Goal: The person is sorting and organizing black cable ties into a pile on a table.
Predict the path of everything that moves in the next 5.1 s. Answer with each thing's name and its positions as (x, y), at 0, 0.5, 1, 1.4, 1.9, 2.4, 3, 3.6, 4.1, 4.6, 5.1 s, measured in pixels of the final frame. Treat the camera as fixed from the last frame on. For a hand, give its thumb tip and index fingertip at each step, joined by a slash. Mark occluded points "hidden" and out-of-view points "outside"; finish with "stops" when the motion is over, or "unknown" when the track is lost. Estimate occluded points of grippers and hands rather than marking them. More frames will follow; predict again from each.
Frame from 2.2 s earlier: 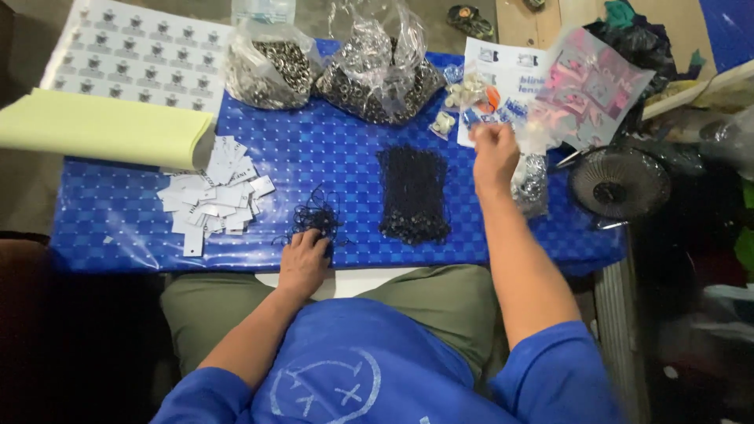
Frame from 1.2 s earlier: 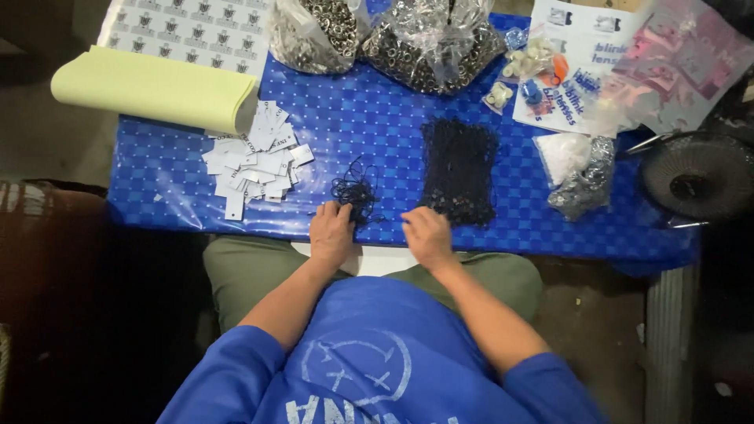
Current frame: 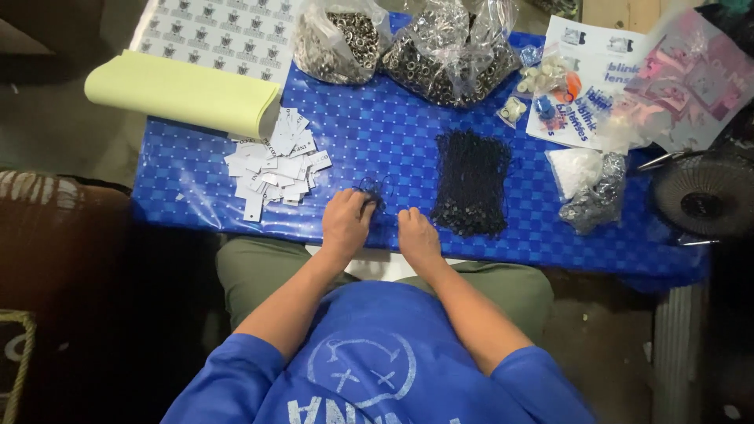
tangled clump of black ties: (368, 200) (384, 185) (377, 199) (363, 199) stops
left hand: (373, 205)/(366, 203) (383, 175)/(392, 167) (371, 197)/(374, 183) (404, 240)/(404, 236) (397, 244)/(398, 243) (380, 239)/(386, 226) (379, 235)/(377, 237) (376, 236)/(383, 230) (381, 239)/(379, 237) stops
right hand: (404, 222)/(406, 227) (409, 230)/(408, 230) (422, 236)/(420, 236) (423, 238)/(421, 229) (502, 210)/(502, 203) (514, 161)/(517, 155) (484, 212)/(487, 199) (389, 272)/(384, 261) (394, 259)/(395, 255) (449, 243)/(448, 238) (515, 146)/(517, 139)

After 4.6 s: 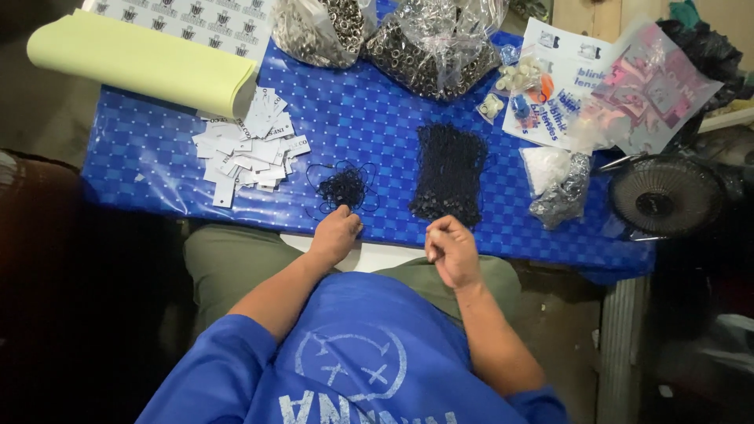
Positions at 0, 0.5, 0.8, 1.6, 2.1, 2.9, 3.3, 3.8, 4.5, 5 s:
tangled clump of black ties: (342, 187) (342, 187) (342, 187) (346, 193) (378, 176) (380, 194) (373, 197) (365, 198) (373, 198) (394, 185)
left hand: (359, 227)/(352, 230) (359, 230)/(355, 227) (358, 231)/(354, 227) (351, 202)/(342, 200) (375, 170)/(380, 159) (381, 197)/(393, 184) (365, 181)/(376, 169) (359, 199)/(358, 177) (383, 187)/(383, 189) (397, 172)/(403, 174)
right hand: (429, 234)/(429, 229) (496, 140)/(498, 134) (466, 196)/(469, 193) (390, 242)/(390, 238) (391, 240)/(391, 234) (387, 201)/(387, 180) (396, 211)/(395, 213) (402, 197)/(396, 194) (371, 208)/(378, 190) (378, 206)/(394, 188)

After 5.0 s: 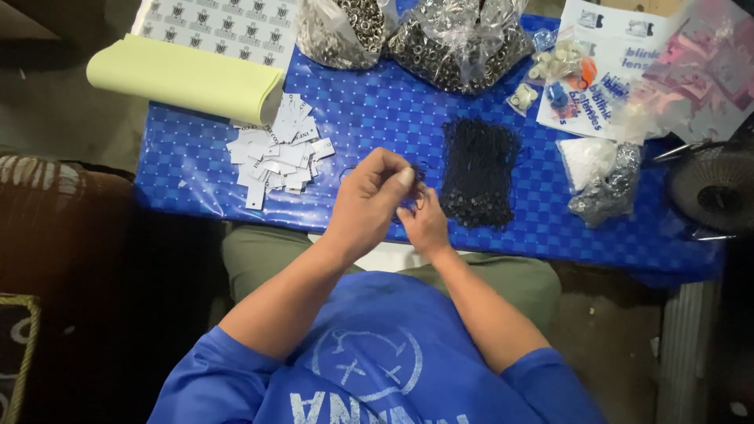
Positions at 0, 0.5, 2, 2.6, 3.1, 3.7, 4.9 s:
tangled clump of black ties: (412, 184) (391, 188) (373, 203) (372, 200) (373, 199) (376, 200) (364, 188)
left hand: (405, 173)/(411, 175) (383, 163)/(387, 162) (360, 215)/(355, 206) (382, 226)/(376, 200) (376, 218)/(371, 197) (372, 213)/(371, 211) (371, 208)/(364, 194)
right hand: (401, 205)/(417, 186) (397, 202)/(396, 195) (419, 224)/(424, 222) (416, 208)/(414, 197) (420, 207)/(425, 209) (461, 189)/(454, 182) (408, 224)/(414, 223)

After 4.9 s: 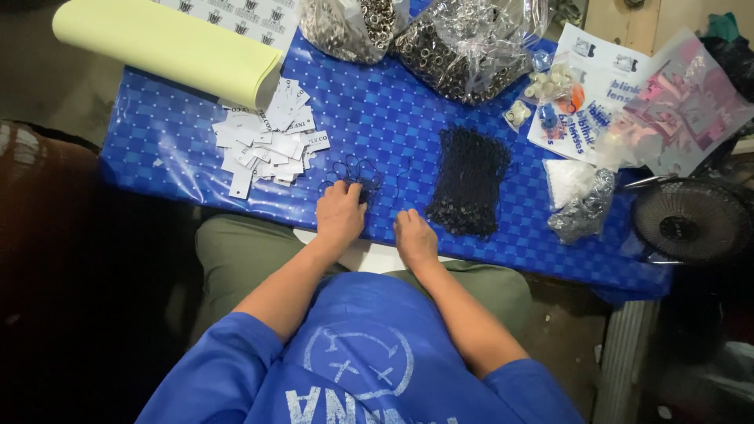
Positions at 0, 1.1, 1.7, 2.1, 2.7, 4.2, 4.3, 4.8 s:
tangled clump of black ties: (357, 185) (361, 195) (358, 196) (360, 191) (415, 190) (355, 193) stops
left hand: (363, 206)/(357, 191) (370, 214)/(371, 189) (361, 209)/(359, 204) (360, 199)/(352, 199) (415, 190)/(416, 183) (401, 222)/(405, 208) (398, 216)/(398, 211) (390, 218)/(389, 217)
right hand: (396, 225)/(402, 225) (498, 147)/(506, 139) (468, 209)/(469, 207) (442, 217)/(444, 212) (402, 206)/(401, 202) (410, 212)/(409, 212) (417, 214)/(417, 213) (467, 206)/(463, 201)

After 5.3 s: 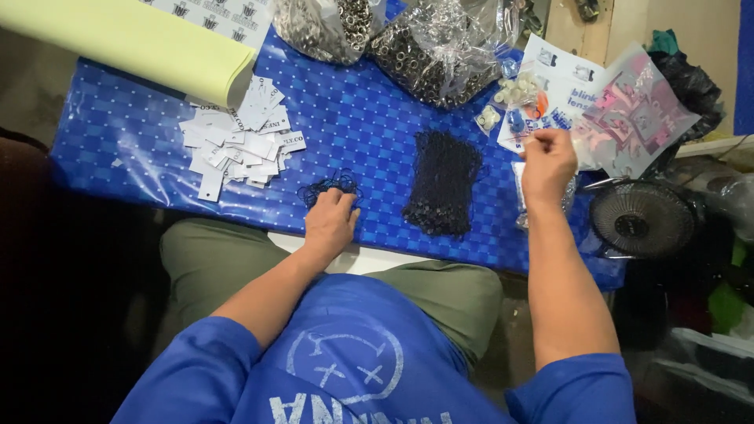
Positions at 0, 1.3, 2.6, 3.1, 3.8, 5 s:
tangled clump of black ties: (333, 192) (356, 187) (349, 182) (334, 182) (325, 197) (317, 204)
left hand: (356, 212)/(352, 199) (361, 192)/(356, 184) (352, 177)/(352, 171) (336, 181)/(334, 176) (344, 208)/(328, 179) (358, 215)/(359, 215)
right hand: (529, 143)/(532, 137) (406, 214)/(410, 202) (391, 228)/(383, 227) (414, 239)/(411, 239) (432, 214)/(431, 216) (490, 136)/(489, 132)

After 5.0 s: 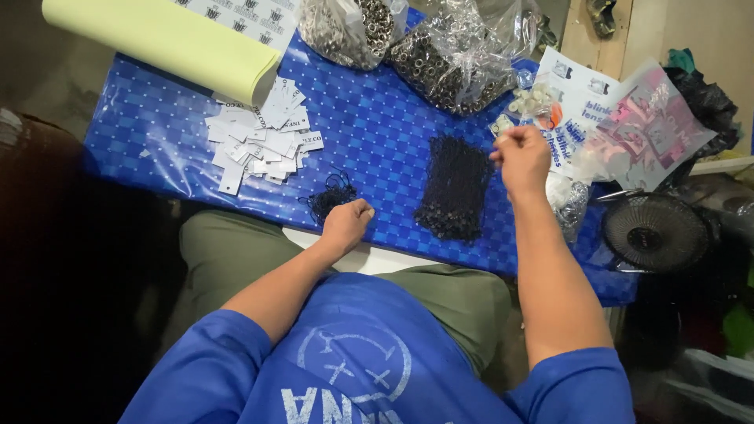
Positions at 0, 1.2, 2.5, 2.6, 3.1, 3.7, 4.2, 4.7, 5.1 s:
single thin black tie: hidden hidden hidden hidden (391, 222) (385, 218) (391, 218) (478, 166) (450, 194)
left hand: (370, 214)/(371, 214) (363, 218)/(363, 219) (366, 221)/(367, 221) (369, 222)/(370, 221) (369, 217)/(370, 215) (385, 203)/(388, 205) (356, 200)/(352, 192) (363, 217)/(362, 211) (356, 214)/(358, 208)
right hand: (503, 141)/(503, 136) (483, 121)/(489, 116) (413, 221)/(414, 212) (404, 226)/(405, 212) (408, 230)/(404, 230) (398, 230)/(385, 231) (415, 227)/(411, 218) (483, 137)/(482, 131) (449, 189)/(450, 188)

